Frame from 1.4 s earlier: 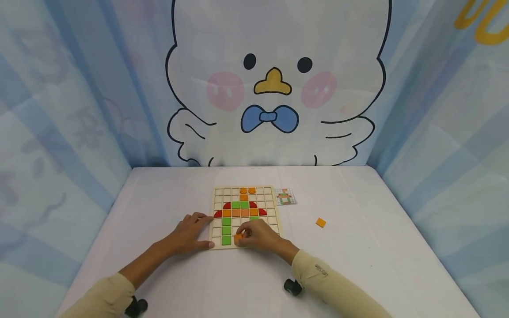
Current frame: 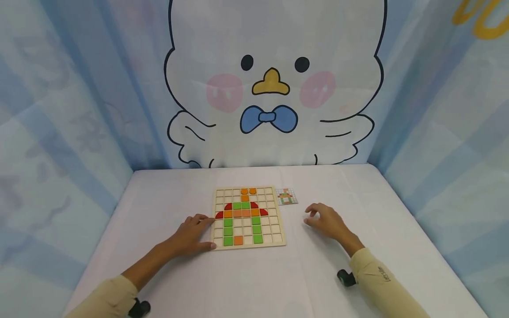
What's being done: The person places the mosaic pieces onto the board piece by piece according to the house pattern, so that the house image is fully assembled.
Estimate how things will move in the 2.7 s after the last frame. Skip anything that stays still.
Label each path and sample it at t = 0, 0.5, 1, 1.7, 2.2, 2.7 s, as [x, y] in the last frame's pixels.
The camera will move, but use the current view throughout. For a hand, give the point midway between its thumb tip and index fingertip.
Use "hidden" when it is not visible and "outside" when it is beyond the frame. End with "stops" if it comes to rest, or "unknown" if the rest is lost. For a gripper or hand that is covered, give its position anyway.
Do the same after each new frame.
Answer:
orange square tile: hidden [322, 219] [304, 222] [249, 235] [249, 238] hidden
right hand: [304, 216] [321, 219] [300, 223] [248, 236] [249, 239] unknown

